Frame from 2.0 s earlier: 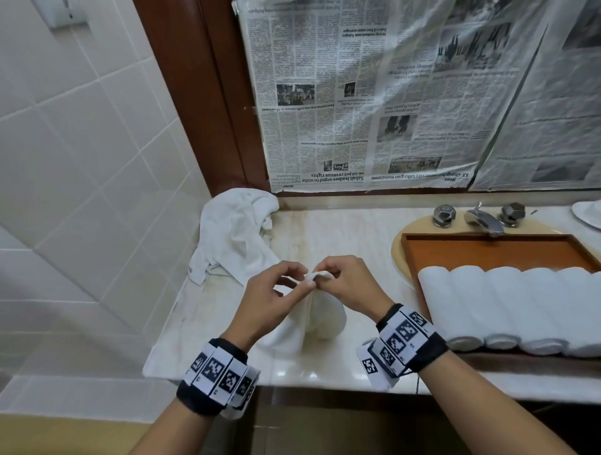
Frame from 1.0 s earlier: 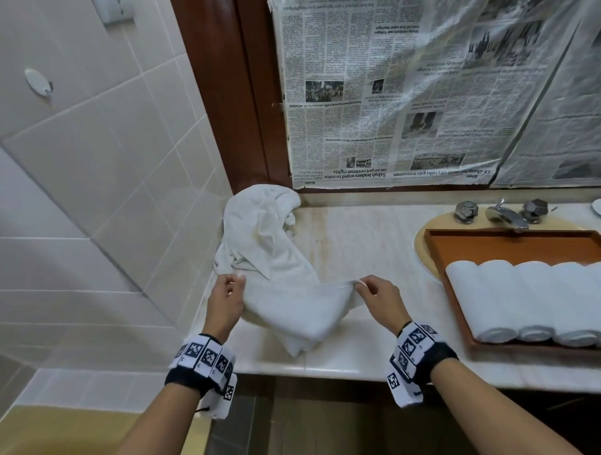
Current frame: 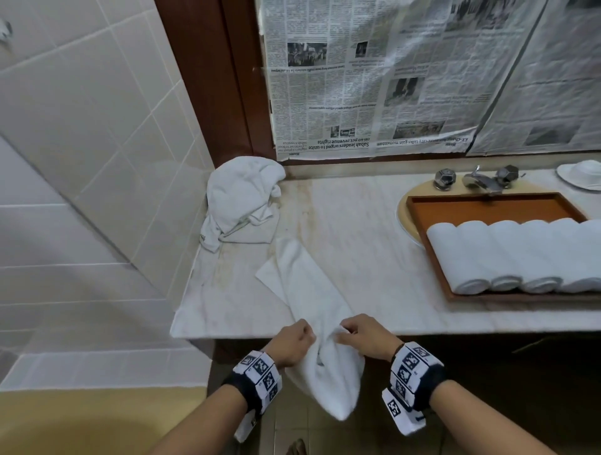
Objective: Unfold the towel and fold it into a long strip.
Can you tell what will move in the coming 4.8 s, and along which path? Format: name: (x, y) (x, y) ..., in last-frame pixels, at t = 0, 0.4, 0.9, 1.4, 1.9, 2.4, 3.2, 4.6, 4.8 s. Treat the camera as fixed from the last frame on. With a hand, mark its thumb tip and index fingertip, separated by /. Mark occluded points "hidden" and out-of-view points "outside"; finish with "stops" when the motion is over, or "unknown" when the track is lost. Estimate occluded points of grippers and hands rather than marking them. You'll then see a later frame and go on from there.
white hand towel: (317, 319) (341, 340) (333, 327) (341, 362) (345, 377) (355, 335) (366, 288) (346, 242) (344, 245)
left hand: (314, 333)/(310, 337) (315, 321)/(310, 326) (309, 304)/(305, 308) (316, 328)/(313, 334) (291, 299)/(290, 304) (264, 260)/(268, 259) (270, 184)/(272, 187) (288, 186)/(290, 188) (288, 189)/(288, 192)
right hand: (336, 338)/(354, 343) (374, 326)/(392, 339) (359, 310)/(371, 321) (366, 337)/(376, 349) (401, 307)/(417, 325) (437, 264)/(454, 282) (459, 188)/(458, 193) (381, 181)/(380, 185) (379, 183)/(378, 185)

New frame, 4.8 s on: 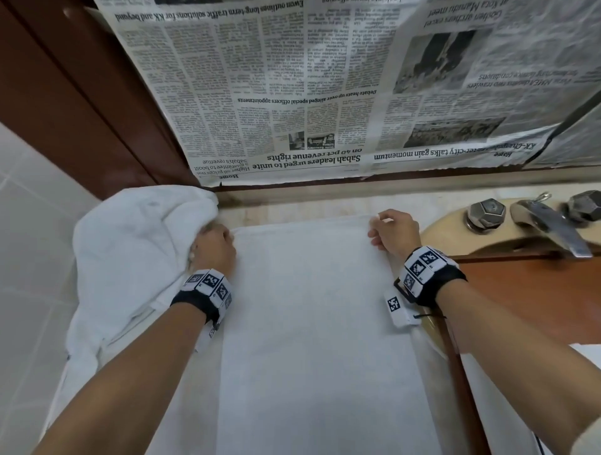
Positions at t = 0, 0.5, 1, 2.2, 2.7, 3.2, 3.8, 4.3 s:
white hand towel: (317, 338) (316, 363) (311, 359) (334, 344) (316, 353) (269, 318) (267, 342) (273, 348)
left hand: (225, 234)/(224, 240) (293, 290)/(290, 265) (283, 311)/(277, 278) (380, 261)/(385, 262) (361, 244)/(367, 243) (235, 275)/(238, 272) (231, 283)/(231, 269) (242, 277)/(244, 252)
right hand: (376, 220)/(374, 222) (307, 298)/(308, 269) (338, 327)/(340, 290) (400, 337)/(410, 338) (382, 328)/(388, 340) (253, 339)/(252, 341) (242, 371)/(253, 381) (274, 275)/(277, 249)

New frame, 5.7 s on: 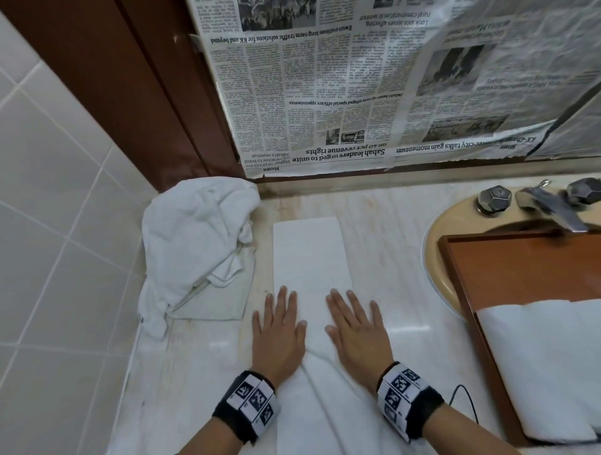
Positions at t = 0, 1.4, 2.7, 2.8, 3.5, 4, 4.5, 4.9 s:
white hand towel: (317, 342) (327, 360) (328, 346) (328, 348) (331, 352) (338, 344) stops
left hand: (301, 319)/(292, 291) (293, 318)/(302, 315) (293, 317)/(290, 291) (299, 323)/(296, 295) (311, 362)/(308, 335) (318, 320)/(309, 294) (324, 322)/(314, 296) (317, 341)/(310, 317)
right hand: (331, 328)/(332, 305) (348, 388)/(352, 390) (361, 303)/(361, 278) (356, 319)/(356, 292) (351, 369)/(349, 338) (362, 328)/(352, 298) (356, 322)/(350, 294) (354, 342)/(354, 321)

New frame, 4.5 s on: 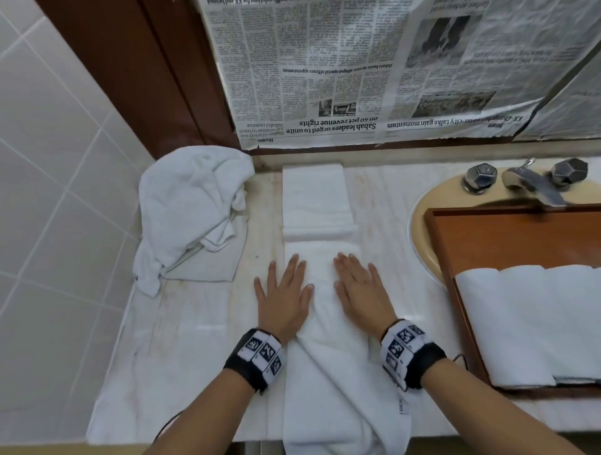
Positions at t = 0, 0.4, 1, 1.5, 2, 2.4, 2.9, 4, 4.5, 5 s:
white hand towel: (324, 310) (322, 309) (324, 312) (327, 307) (335, 293) (341, 297) (334, 304) (337, 301) (341, 296) (337, 295)
left hand: (310, 284)/(302, 261) (303, 301)/(298, 281) (305, 305)/(301, 279) (321, 302)/(317, 276) (328, 261)/(318, 241) (327, 307)/(331, 298) (300, 319)/(310, 317) (305, 328)/(299, 319) (316, 322)/(304, 332) (326, 295)/(323, 271)
right hand: (340, 282)/(337, 260) (338, 302)/(340, 287) (345, 308)/(341, 280) (332, 309)/(332, 284) (349, 258)/(352, 236) (382, 322)/(383, 313) (330, 380)/(335, 376) (390, 313)/(392, 323) (387, 297)/(391, 303) (348, 292)/(344, 267)

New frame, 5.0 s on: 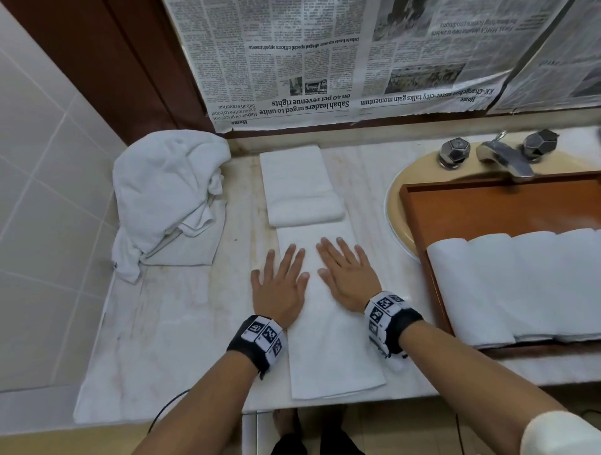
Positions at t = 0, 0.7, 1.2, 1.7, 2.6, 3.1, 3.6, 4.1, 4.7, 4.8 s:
white hand towel: (315, 272) (321, 278) (320, 283) (316, 268) (316, 283) (313, 279) (316, 278) (315, 280) (316, 271) (315, 270)
left hand: (303, 273)/(300, 250) (308, 316)/(302, 287) (300, 337)/(294, 306) (304, 322)/(298, 296) (317, 413)/(315, 396) (299, 359)/(297, 356) (319, 392)/(309, 377) (291, 357)/(293, 343) (303, 373)/(299, 352) (295, 361)/(295, 342)
right hand: (324, 269)/(322, 246) (356, 320)/(359, 291) (342, 332)/(350, 299) (332, 320)/(339, 285) (361, 417)/(351, 391) (358, 362)/(352, 353) (360, 383)/(359, 373) (357, 344)/(353, 336) (356, 359)/(352, 346) (354, 342)/(349, 329)

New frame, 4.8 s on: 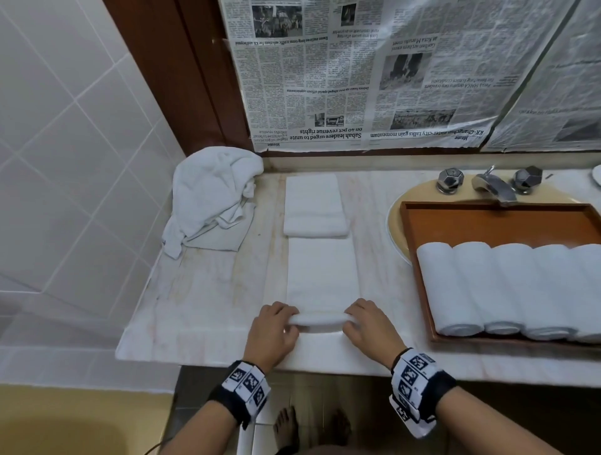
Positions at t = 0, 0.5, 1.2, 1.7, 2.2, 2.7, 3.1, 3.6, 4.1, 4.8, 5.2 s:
white hand towel: (320, 258) (318, 256) (317, 256) (314, 267) (314, 268) (312, 268) (312, 268) (311, 269) (312, 273) (312, 281) (312, 283)
left hand: (295, 328)/(297, 316) (293, 306)/(287, 304) (299, 314)/(295, 300) (288, 305)/(282, 309) (302, 326)/(299, 306) (297, 291)/(293, 292) (309, 305)/(302, 293) (301, 300)/(299, 282) (306, 318)/(300, 291) (307, 334)/(300, 307) (306, 325)/(298, 309)
right hand: (347, 320)/(345, 312) (349, 311)/(345, 307) (344, 308)/(342, 299) (337, 317)/(341, 303) (337, 316)/(338, 309) (340, 294)/(343, 288) (331, 309)/(333, 292) (335, 292)/(334, 276) (330, 311)/(332, 296) (318, 331)/(325, 309) (317, 319)/(327, 304)

